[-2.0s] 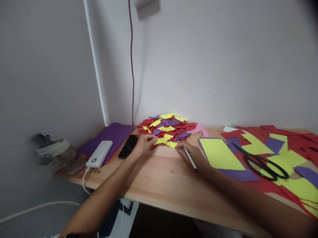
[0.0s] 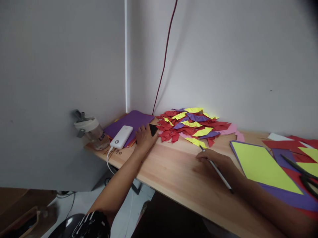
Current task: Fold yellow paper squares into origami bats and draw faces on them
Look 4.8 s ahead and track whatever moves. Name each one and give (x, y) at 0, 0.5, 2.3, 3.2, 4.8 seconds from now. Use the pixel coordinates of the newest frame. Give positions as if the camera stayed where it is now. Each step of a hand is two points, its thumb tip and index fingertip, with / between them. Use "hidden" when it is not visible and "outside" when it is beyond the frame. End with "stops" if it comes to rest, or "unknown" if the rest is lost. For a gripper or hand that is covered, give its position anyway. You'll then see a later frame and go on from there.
white marker pen: (217, 170) (217, 171) (254, 149) (253, 163) (259, 157)
yellow paper sheet: (262, 165) (262, 165) (262, 165) (262, 165) (232, 165)
left hand: (158, 132)/(149, 125) (154, 133)/(147, 126) (237, 174)/(230, 167) (230, 166)/(224, 166) (221, 148)/(219, 144)
right hand: (203, 158)/(197, 160) (202, 158)/(197, 161) (235, 135)/(233, 130) (252, 154)/(249, 157) unknown

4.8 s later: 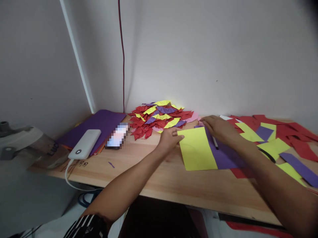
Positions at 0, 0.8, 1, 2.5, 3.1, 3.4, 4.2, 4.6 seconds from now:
yellow paper sheet: (196, 149) (179, 144) (176, 147) (171, 151) (172, 151) (172, 152) (169, 150) (164, 148)
left hand: (186, 137)/(185, 132) (171, 135)/(171, 136) (170, 135)/(169, 136) (168, 155)/(164, 163) (168, 152)/(162, 156) (169, 152)/(163, 155) (168, 152)/(163, 155) (173, 165)/(175, 155)

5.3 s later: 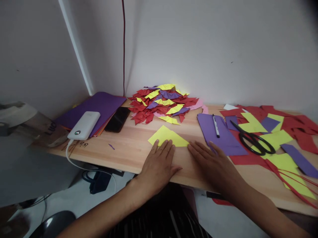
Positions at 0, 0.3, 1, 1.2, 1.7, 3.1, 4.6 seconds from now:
yellow paper sheet: (167, 138) (167, 140) (166, 145) (165, 144) (165, 145) (159, 163) (161, 169)
left hand: (182, 167)/(176, 147) (182, 171)/(175, 150) (170, 174)/(169, 156) (170, 177)/(168, 157) (172, 183)/(167, 157) (151, 186)/(160, 179) (153, 155)/(151, 156)
right hand: (203, 157)/(189, 148) (198, 160)/(190, 147) (174, 171)/(171, 154) (174, 170)/(171, 154) (185, 169)/(186, 153) (168, 187)/(162, 176) (189, 164)/(188, 167)

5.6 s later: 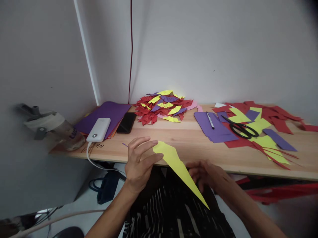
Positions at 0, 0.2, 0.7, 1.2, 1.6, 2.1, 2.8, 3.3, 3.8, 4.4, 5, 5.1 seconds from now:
yellow paper sheet: (177, 165) (179, 168) (181, 156) (184, 163) (184, 164) (180, 161) (179, 160) (180, 165) (177, 156) (162, 142) (171, 149) (170, 149)
left hand: (155, 154)/(163, 156) (158, 158)/(166, 161) (167, 154)/(169, 151) (178, 157)/(179, 155) (176, 158)/(177, 163) (168, 153)/(170, 162) (170, 155)/(172, 163) (173, 157)/(175, 158) (167, 150)/(172, 155) (158, 149)/(157, 156) (167, 158)/(168, 159) (167, 158)/(167, 158)
right hand: (202, 160)/(187, 168) (188, 162)/(175, 168) (186, 156)/(181, 152) (184, 159)/(179, 156) (182, 161)/(179, 164) (187, 159)/(195, 174) (184, 161)/(181, 161) (181, 161)/(179, 163) (178, 167)/(175, 169) (174, 170)/(172, 172) (167, 160)/(167, 161) (171, 159)/(171, 166)

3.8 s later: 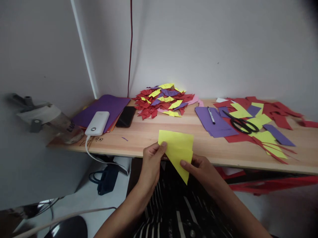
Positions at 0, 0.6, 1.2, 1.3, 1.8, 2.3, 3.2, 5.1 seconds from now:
yellow paper sheet: (178, 150) (163, 136) (172, 142) (171, 142) (163, 140) (174, 150) (166, 151) (163, 142)
black scissors: (240, 124) (240, 124) (240, 124) (240, 124) (240, 124) (240, 124) (240, 124) (205, 182)
left hand: (168, 143)/(173, 148) (159, 143)/(157, 150) (168, 151)/(169, 152) (168, 152)/(167, 151) (158, 147)/(156, 151) (161, 147)/(161, 157) (155, 138)/(157, 142) (162, 141)/(163, 142)
right hand: (179, 160)/(176, 162) (174, 163)/(172, 165) (168, 154)/(167, 155) (171, 153)/(172, 159) (201, 151)/(205, 163) (178, 149)/(175, 146) (174, 155)/(178, 168) (202, 186)/(196, 193)

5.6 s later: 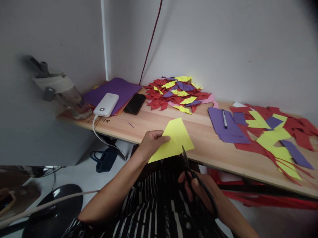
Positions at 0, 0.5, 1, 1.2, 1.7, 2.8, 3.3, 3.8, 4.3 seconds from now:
yellow paper sheet: (173, 141) (174, 141) (174, 141) (174, 141) (176, 144) (176, 148) (177, 149) (177, 153) (179, 157)
left hand: (172, 138)/(172, 140) (174, 139)/(173, 142) (173, 139)/(173, 141) (173, 139)/(173, 141) (174, 142)/(176, 142) (176, 146)/(178, 145) (176, 147)/(178, 146) (177, 150)/(179, 152) (178, 153)/(180, 155)
right hand: (190, 178)/(180, 184) (188, 174)/(180, 182) (185, 173)/(182, 184) (185, 172)/(183, 184) (186, 174)/(182, 184) (185, 173)/(183, 185) (185, 175)/(183, 186) (185, 174)/(183, 185) (184, 174)/(189, 188)

